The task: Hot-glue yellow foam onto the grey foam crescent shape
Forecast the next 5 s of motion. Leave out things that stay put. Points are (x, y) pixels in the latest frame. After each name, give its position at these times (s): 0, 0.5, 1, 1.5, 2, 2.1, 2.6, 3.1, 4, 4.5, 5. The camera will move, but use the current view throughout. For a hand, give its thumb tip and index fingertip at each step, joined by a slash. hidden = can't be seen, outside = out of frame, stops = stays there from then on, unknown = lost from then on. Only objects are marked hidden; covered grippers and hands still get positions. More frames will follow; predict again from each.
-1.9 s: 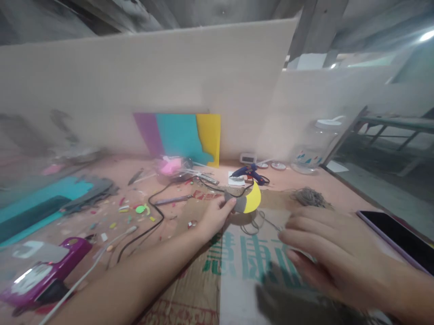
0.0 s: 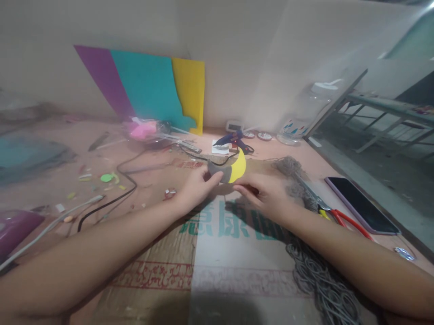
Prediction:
yellow and grey crescent: (231, 172) (223, 156) (227, 163) (229, 167) (235, 177) (236, 178) (237, 183) (237, 188) (248, 217) (234, 170) (235, 176)
grey yarn strand: (233, 186) (230, 178) (229, 185) (234, 181) (238, 177) (240, 175) (241, 174) (243, 177) (247, 198) (251, 172) (226, 188)
left hand: (224, 173)/(222, 180) (224, 171)/(219, 171) (226, 172)/(216, 175) (226, 176)/(217, 178) (229, 184)/(222, 186) (229, 184)/(221, 189) (228, 186)/(224, 187) (226, 188)/(227, 190) (227, 208)/(231, 207) (223, 176)/(217, 180) (224, 173)/(217, 179)
right hand: (236, 188)/(233, 189) (233, 179)/(230, 171) (235, 186)/(230, 187) (237, 180)/(236, 181) (241, 177)/(239, 178) (243, 175)/(241, 176) (245, 173)/(245, 175) (246, 171)/(247, 173) (245, 196)/(248, 197) (252, 161)/(244, 168) (240, 173)/(242, 179)

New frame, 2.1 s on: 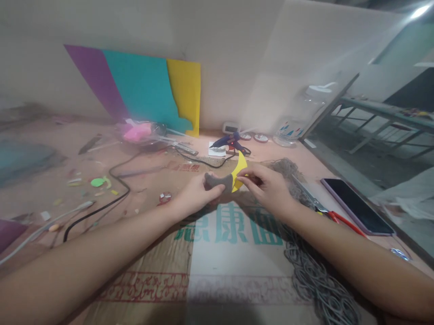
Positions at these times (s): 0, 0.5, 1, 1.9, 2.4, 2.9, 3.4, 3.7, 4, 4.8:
yellow and grey crescent: (233, 181) (234, 186) (234, 191) (246, 221) (231, 172) (232, 179) stops
grey yarn strand: (237, 178) (238, 177) (240, 179) (244, 202) (248, 175) (223, 192) (222, 183) stops
left hand: (226, 187)/(218, 192) (225, 189)/(221, 191) (223, 192)/(224, 193) (224, 213)/(228, 211) (220, 179)/(214, 183) (221, 176)/(213, 182) (221, 180)/(221, 180) (222, 181)/(221, 182) (225, 182)/(223, 181) (222, 183)/(218, 187)
right hand: (240, 178)/(238, 178) (242, 176)/(242, 178) (243, 174)/(245, 176) (242, 200)/(246, 201) (249, 163)/(241, 170) (237, 176)/(239, 182) (236, 178)/(238, 185) (233, 182)/(234, 186) (232, 183)/(231, 186) (231, 186)/(230, 188)

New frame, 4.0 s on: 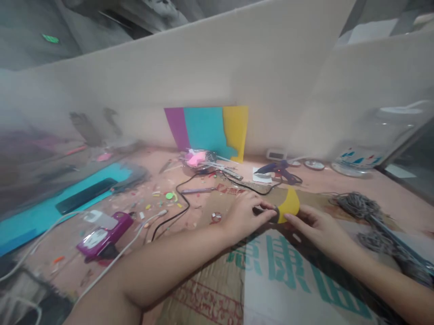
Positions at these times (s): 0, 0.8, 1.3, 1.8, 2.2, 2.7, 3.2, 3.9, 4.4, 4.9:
yellow and grey crescent: (285, 209) (283, 210) (284, 209) (285, 207) (285, 209) (287, 208) (287, 209) (304, 209) (285, 219) (285, 222)
grey yarn strand: (273, 213) (274, 212) hidden hidden hidden hidden hidden (275, 203) (281, 209) (282, 212)
left hand: (278, 214)/(274, 211) (274, 214)/(268, 217) (272, 210)/(269, 208) (274, 212)/(275, 203) (273, 213)/(277, 209) (275, 213)/(275, 208) (274, 213)/(274, 207) (271, 205)/(264, 186) (271, 202)/(270, 198) (272, 201)/(265, 204)
right hand: (285, 216)/(283, 219) (284, 219)/(283, 221) (284, 217)/(283, 220) (286, 218)/(284, 220) (286, 218)/(282, 218) (288, 217)/(282, 214) (288, 218)/(282, 213) (301, 216)/(298, 220) unknown

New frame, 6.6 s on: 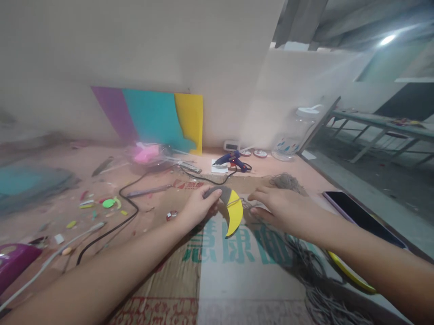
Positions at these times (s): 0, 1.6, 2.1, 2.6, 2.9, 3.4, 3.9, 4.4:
yellow and grey crescent: (233, 206) (232, 204) (232, 206) (232, 205) (228, 200) (231, 202) (227, 196) (226, 198)
blue hot glue gun: (231, 159) (231, 159) (230, 158) (245, 152) (265, 169) (261, 192) (267, 200) (260, 204)
grey yarn strand: (247, 204) (233, 223) stops
left hand: (224, 190)/(218, 198) (223, 190)/(219, 197) (223, 190)/(218, 197) (224, 190)/(217, 198) (218, 186)/(213, 194) stops
right hand: (251, 206)/(248, 203) (257, 178)/(258, 183) (231, 168)/(234, 164) (240, 163)/(240, 163) (253, 179)/(253, 186) (257, 200)/(248, 209) (254, 210)/(251, 209) (249, 212)/(253, 211)

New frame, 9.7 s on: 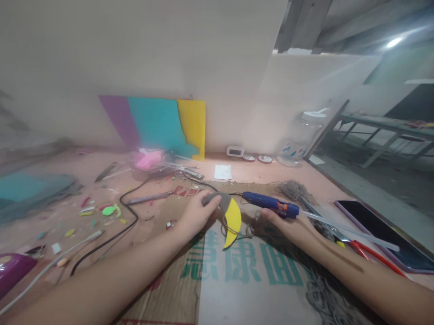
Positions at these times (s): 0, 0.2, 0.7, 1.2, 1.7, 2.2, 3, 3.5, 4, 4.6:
yellow and grey crescent: (231, 213) (232, 213) (232, 214) (232, 215) (232, 212) (233, 213) (231, 212) (234, 210) (232, 210) (228, 200)
blue hot glue gun: (271, 204) (271, 204) (269, 208) (268, 208) (275, 196) (254, 168) (236, 168) stops
grey yarn strand: (242, 235) (242, 235) (242, 235) (242, 235) (242, 235) (242, 235) (242, 235) (242, 235) (242, 235) (237, 222)
left hand: (221, 197)/(216, 204) (221, 197)/(216, 205) (221, 197)/(217, 204) (222, 198)/(218, 205) (222, 197)/(216, 205) (222, 197)/(217, 205) (223, 197)/(218, 205) (223, 197)/(218, 204) (220, 195)/(217, 203) (214, 190)/(211, 197)
right hand: (261, 207)/(262, 211) (263, 208)/(265, 212) (261, 212)/(260, 213) (259, 212)/(260, 214) (267, 202)/(267, 207) (253, 175)/(256, 181) (259, 179)/(259, 179) unknown

